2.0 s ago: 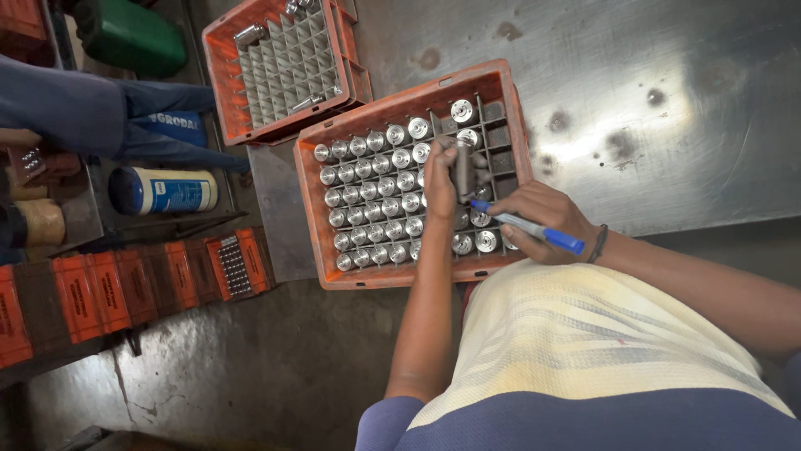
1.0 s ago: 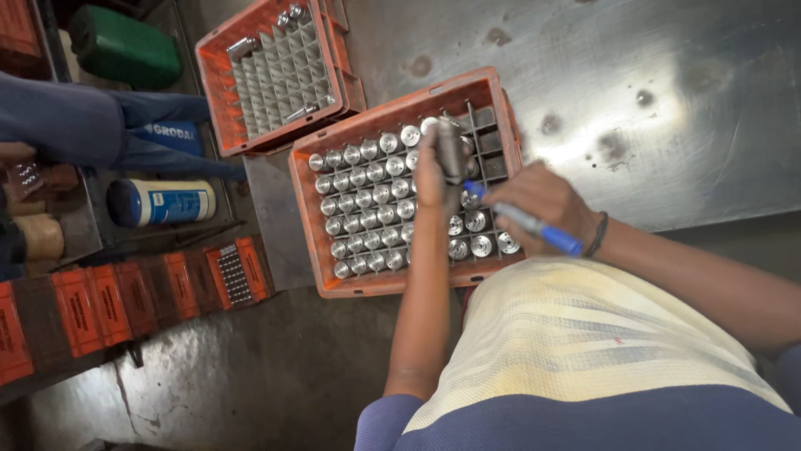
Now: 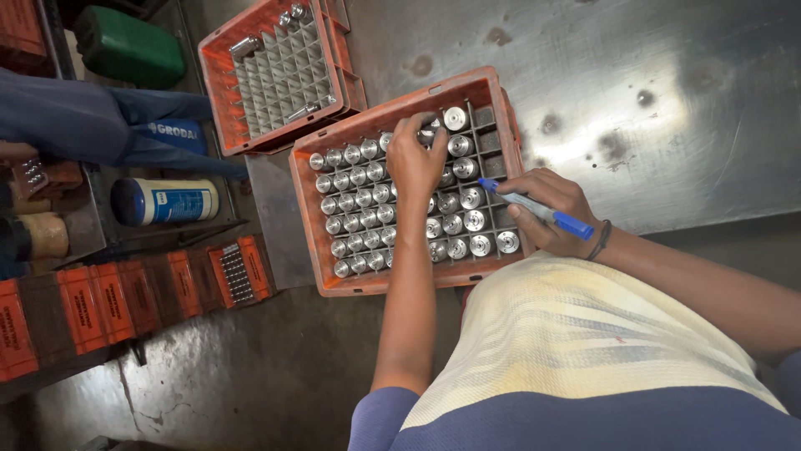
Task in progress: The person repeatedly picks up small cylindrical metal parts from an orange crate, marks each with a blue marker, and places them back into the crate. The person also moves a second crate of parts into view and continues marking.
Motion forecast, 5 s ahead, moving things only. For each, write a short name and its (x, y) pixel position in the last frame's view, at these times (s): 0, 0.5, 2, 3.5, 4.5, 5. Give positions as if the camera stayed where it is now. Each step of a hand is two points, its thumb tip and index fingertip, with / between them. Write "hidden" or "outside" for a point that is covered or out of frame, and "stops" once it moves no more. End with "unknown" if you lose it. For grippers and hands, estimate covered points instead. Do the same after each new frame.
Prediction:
blue marker pen: (536, 208) (560, 194) (536, 214) (542, 215) (523, 234) (523, 241)
cylindrical metal part: hidden (435, 225) (451, 229) hidden hidden hidden
cylindrical metal part: (457, 248) (457, 248) hidden hidden (456, 215) (451, 210)
left hand: (442, 131)/(429, 116) (453, 228)/(437, 216) (460, 235)/(447, 213) (474, 231)/(462, 210) (431, 185)/(468, 183) (437, 190)/(456, 183)
right hand: (513, 208)/(504, 190) (532, 191)/(526, 175) (506, 213)/(498, 204) (514, 215)/(506, 201) (498, 232)/(486, 228) (499, 248)/(486, 240)

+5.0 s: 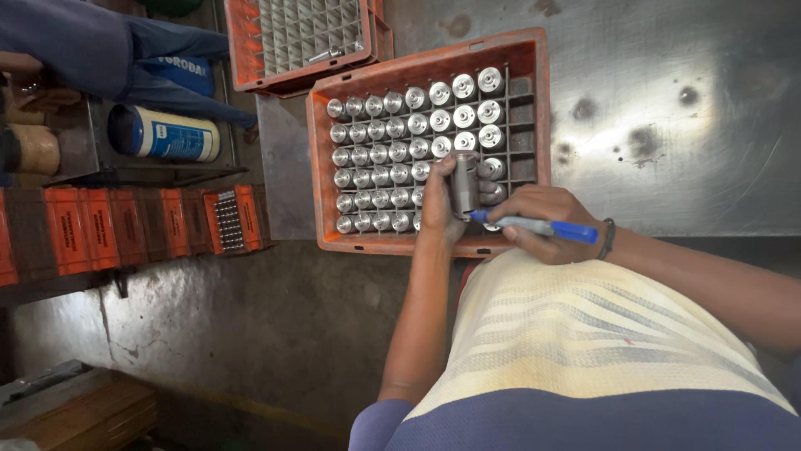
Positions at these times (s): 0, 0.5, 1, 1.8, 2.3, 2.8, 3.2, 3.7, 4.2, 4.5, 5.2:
blue marker pen: (533, 225) (558, 199) (550, 221) (559, 211) (586, 191) (556, 223) (559, 207) (597, 189) (612, 176) (618, 165) (627, 153)
faded orange crate of metal parts: (427, 150) (427, 150) (427, 150) (427, 150) (427, 150) (427, 150) (427, 150) (427, 150) (427, 150) (427, 150) (451, 150)
cylindrical metal part: (464, 183) (472, 225) (469, 222) hidden hidden hidden hidden hidden hidden (481, 220) (499, 220)
cylindrical metal part: (494, 222) (494, 222) (455, 189) (472, 183) (483, 200) (495, 219) stops
cylindrical metal part: (521, 221) (521, 221) (521, 221) (521, 221) (521, 221) (481, 170) (486, 174) (496, 185) (523, 220) stops
left hand: (453, 161)/(472, 158) (489, 237)/(481, 216) (430, 171)/(460, 164) (485, 179)/(488, 175) (528, 240)/(504, 217) (460, 145)/(485, 142) (471, 144)/(481, 144) (506, 185)/(506, 184) (516, 228)/(518, 213) (497, 217)/(494, 203) (349, 199)/(340, 192)
right hand: (507, 229)/(496, 219) (526, 198)/(518, 183) (520, 211)/(510, 202) (526, 205)/(515, 198) (555, 183)/(543, 172) (528, 217)/(519, 207) (527, 199)/(520, 193) (567, 179)/(551, 173) (583, 167)/(569, 160) (588, 157)/(582, 140) (591, 153)/(611, 133)

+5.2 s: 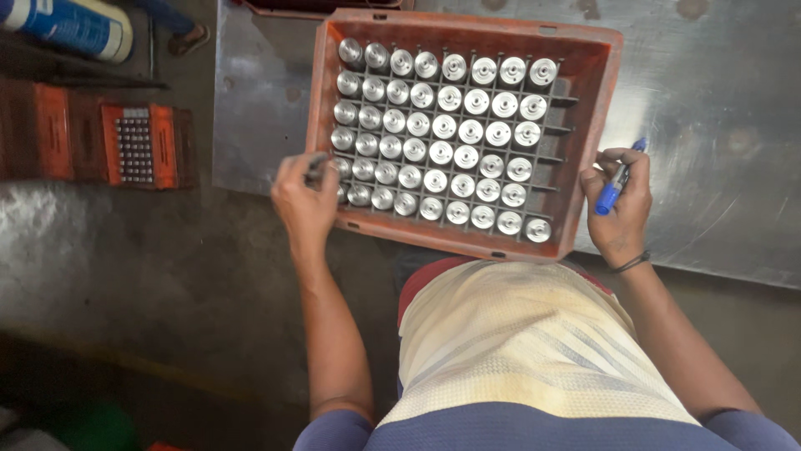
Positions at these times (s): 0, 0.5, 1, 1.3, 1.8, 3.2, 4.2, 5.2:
blue marker pen: (621, 179) (653, 202) (574, 251) (526, 280) (434, 191) (594, 201) (646, 257) (660, 354)
faded orange crate of metal parts: (456, 135) (490, 150) (439, 180) (374, 179) (299, 155) (286, 144) (362, 141) (328, 113)
bright orange crate full of metal parts: hidden hidden (250, 48) (250, 48) (250, 48) (450, 143) (567, 159) (640, 142)
cylindrical metal part: (512, 70) (536, 79) (484, 105) (418, 122) (320, 83) (335, 94) (420, 95) (382, 66)
cylindrical metal part: (542, 73) (566, 81) (510, 104) (443, 134) (341, 84) (351, 93) (437, 93) (402, 69)
cylindrical metal part: (488, 189) (509, 199) (470, 225) (384, 231) (309, 184) (318, 180) (399, 185) (368, 159)
cylindrical metal part: (513, 194) (536, 205) (497, 228) (405, 242) (331, 190) (334, 182) (416, 187) (388, 166)
cylindrical metal part: (483, 217) (523, 234) (491, 261) (398, 269) (334, 219) (324, 207) (400, 211) (364, 183)
cylindrical metal part: (509, 223) (529, 232) (493, 254) (392, 266) (324, 213) (329, 201) (411, 207) (384, 188)
cylindrical metal part: (537, 231) (559, 241) (525, 261) (422, 282) (354, 225) (351, 207) (436, 215) (414, 209)
cylindrical metal part: hidden hidden hidden hidden hidden (403, 226) (503, 240) (447, 229)
left hand: (331, 163)/(322, 153) (379, 119)/(384, 120) (366, 180)/(369, 179) (314, 138)/(323, 139) (254, 119)/(264, 129) (224, 115)/(230, 111) (296, 129)/(280, 129) (508, 171)/(498, 165)
right hand: (588, 171)/(610, 156) (626, 188)/(658, 193) (578, 232)/(598, 245) (504, 245)/(520, 253) (407, 191)/(424, 186) (564, 181)/(586, 185) (645, 225)/(668, 230) (627, 304)/(649, 292)

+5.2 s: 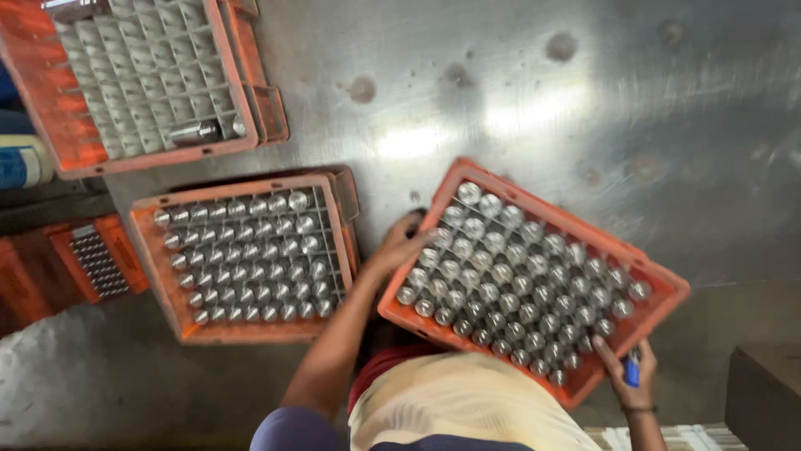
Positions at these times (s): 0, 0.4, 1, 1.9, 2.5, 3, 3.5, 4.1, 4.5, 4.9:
blue marker pen: (632, 366) (693, 349) (476, 261) (413, 249) (524, 245) (575, 216) (532, 202) (532, 181) (523, 179) (527, 195)
bright orange crate full of metal parts: (526, 281) (535, 288) (260, 275) (216, 291) (350, 274) (409, 249) (376, 246) (391, 233) (402, 209) (392, 229)
cylindrical metal part: (407, 296) (436, 313) (237, 311) (193, 328) (297, 317) (346, 303) (311, 289) (316, 282) (319, 274) (311, 279)
left hand: (446, 225)/(437, 212) (463, 238)/(458, 229) (204, 231)/(223, 219) (161, 241)/(175, 228) (259, 235)/(269, 238) (290, 220)/(305, 227) (252, 210)/(278, 202) (293, 208)/(284, 189) (249, 193)/(268, 178) (272, 194)/(265, 182)
right hand: (592, 322)/(611, 301) (647, 300)/(667, 298) (442, 246)/(454, 233) (381, 253)/(396, 242) (483, 240)/(497, 222) (524, 203)/(540, 188) (482, 197)/(512, 188) (490, 168)/(514, 158) (478, 169)/(504, 160) (483, 174)/(514, 177)

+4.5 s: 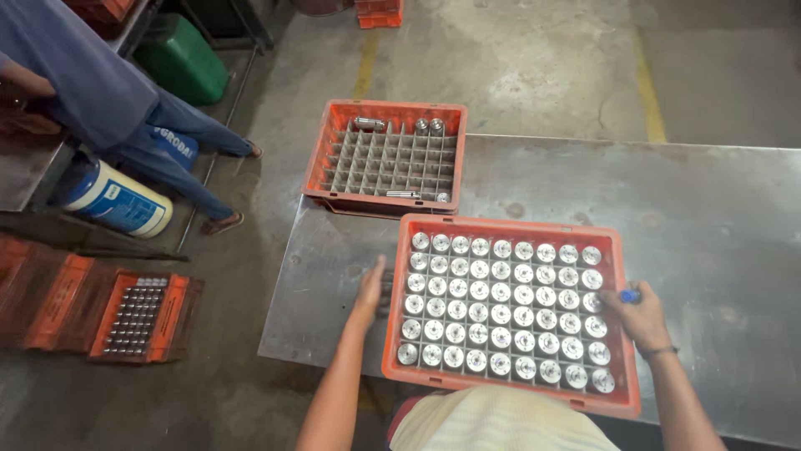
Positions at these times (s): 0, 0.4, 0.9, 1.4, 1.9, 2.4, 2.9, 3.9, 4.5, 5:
blue marker pen: (630, 296) (634, 309) (631, 302) hidden hidden hidden outside (590, 396) (599, 398) (597, 395)
bright orange crate full of metal parts: (508, 309) (510, 315) (510, 314) (512, 322) (507, 319) (505, 325) (515, 315) stops
cylindrical metal part: (408, 353) (408, 349) (411, 338) (413, 357) (406, 368) (402, 374) (415, 365) (442, 346) (460, 352) (464, 350)
left hand: (402, 249)/(406, 252) (425, 251)/(406, 252) (432, 252)/(403, 242) (429, 267)/(417, 262) (425, 276)/(417, 262) (421, 284)/(411, 259) (397, 361)/(399, 357) (457, 350)/(448, 337) (471, 346)/(473, 360) (482, 353)/(475, 352)
right hand: (592, 280)/(611, 281) (596, 284)/(620, 295) (595, 279)/(620, 289) (690, 332)/(692, 330) (718, 343)/(720, 342) (739, 391)/(737, 391) (763, 416)/(767, 410) (570, 376)/(571, 360) stops

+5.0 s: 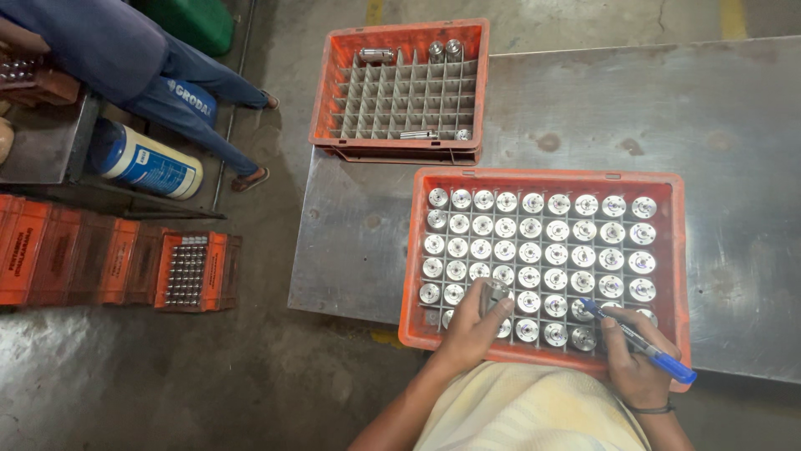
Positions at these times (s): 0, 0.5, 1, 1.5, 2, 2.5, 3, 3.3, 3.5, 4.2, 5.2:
blue marker pen: (638, 341) (630, 344) (524, 377) (541, 367) (559, 351) (512, 366) (507, 378) (539, 354) (538, 352) (520, 369) (536, 352)
cylindrical metal part: (491, 298) (483, 300) (465, 296) (433, 296) hidden hidden hidden hidden hidden hidden hidden
cylindrical metal part: (453, 294) (453, 294) (453, 294) (453, 294) (453, 294) (453, 294) (453, 294) (453, 294) (453, 294) (426, 285) (433, 297)
left hand: (510, 302)/(503, 300) (485, 293)/(488, 278) (437, 273)/(470, 266) (441, 295)/(438, 281) (424, 312)/(407, 289) (430, 280)/(448, 272) (425, 282)/(432, 276) (425, 310)/(415, 280) (422, 308)/(411, 279) (405, 268)/(427, 264) (438, 304)/(427, 280)
right hand: (610, 320)/(612, 308) (598, 323)/(596, 310) (503, 354)/(496, 335) (510, 354)/(501, 334) (531, 336)/(523, 315) (480, 357)/(474, 340) (482, 359)/(476, 339) (509, 342)/(502, 320) (511, 341)/(503, 318) (497, 350)/(493, 331) (508, 339)/(502, 317)

